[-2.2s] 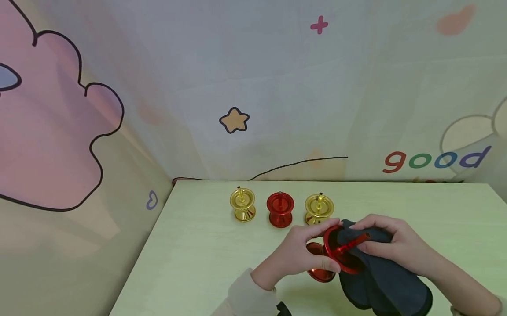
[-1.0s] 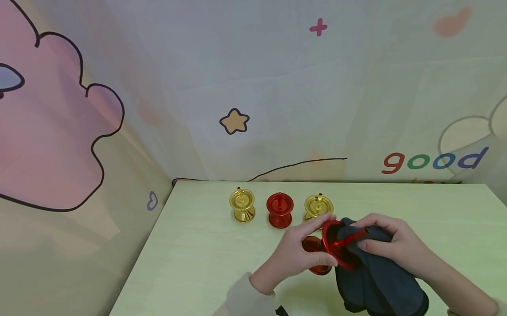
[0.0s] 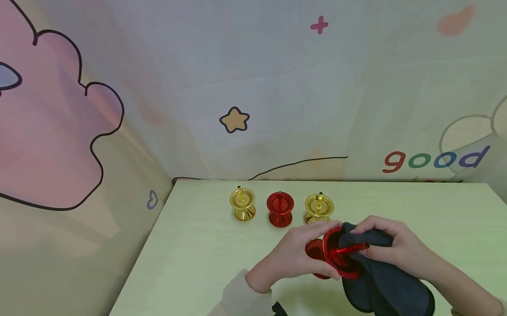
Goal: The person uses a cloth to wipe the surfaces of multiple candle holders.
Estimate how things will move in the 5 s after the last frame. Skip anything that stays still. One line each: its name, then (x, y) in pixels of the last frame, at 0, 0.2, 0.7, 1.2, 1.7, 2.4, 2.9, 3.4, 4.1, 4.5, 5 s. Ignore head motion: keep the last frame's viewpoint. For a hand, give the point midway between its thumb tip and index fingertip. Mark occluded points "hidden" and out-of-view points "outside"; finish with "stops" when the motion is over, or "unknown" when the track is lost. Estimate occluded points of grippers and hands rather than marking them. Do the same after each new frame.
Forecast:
red candle holder: (334, 255) (336, 239) (333, 232) (327, 231) (323, 232) (325, 227) (332, 242) (335, 248) (334, 238) (337, 251) (335, 240)
dark gray cloth: (386, 278) (380, 268) (364, 264) (368, 265) (376, 256) (353, 262) (370, 275) (373, 278) (365, 269) (375, 279) (368, 271)
left hand: (336, 242) (332, 232) (336, 227) (331, 226) (322, 216) (324, 215) (329, 225) stops
right hand: (353, 235) (355, 223) (347, 220) (351, 218) (358, 221) (335, 239) (345, 235) (350, 239) (349, 238) (356, 244) (351, 239)

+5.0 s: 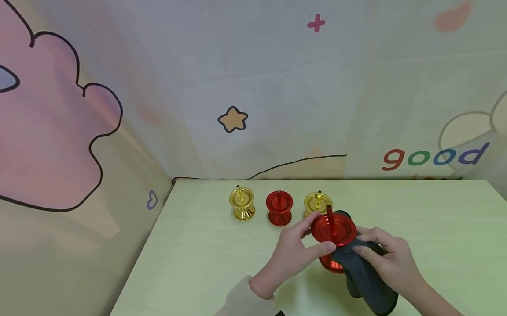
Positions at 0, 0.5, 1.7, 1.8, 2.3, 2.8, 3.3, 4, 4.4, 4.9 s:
red candle holder: (334, 239) (339, 254) (340, 244) (339, 240) (336, 238) (346, 254) (363, 255) (358, 231) (357, 226) (357, 220)
dark gray cloth: (366, 269) (377, 279) (373, 272) (371, 269) (367, 271) (384, 281) (407, 278) (420, 261) (426, 253) (432, 244)
left hand: (325, 221) (328, 228) (325, 222) (325, 220) (331, 220) (340, 230) (355, 230) (352, 214) (353, 210) (353, 206)
right hand: (350, 237) (357, 243) (356, 237) (356, 235) (352, 238) (368, 246) (396, 242) unknown

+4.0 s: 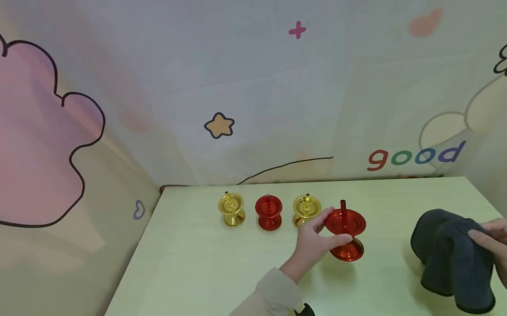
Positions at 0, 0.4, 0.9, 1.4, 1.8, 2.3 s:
red candle holder: (345, 232) (345, 226) (345, 221) (346, 219) (347, 217) hidden
dark gray cloth: (405, 259) (411, 250) (417, 241) (398, 244) stops
left hand: (339, 215) (340, 211) (341, 207) stops

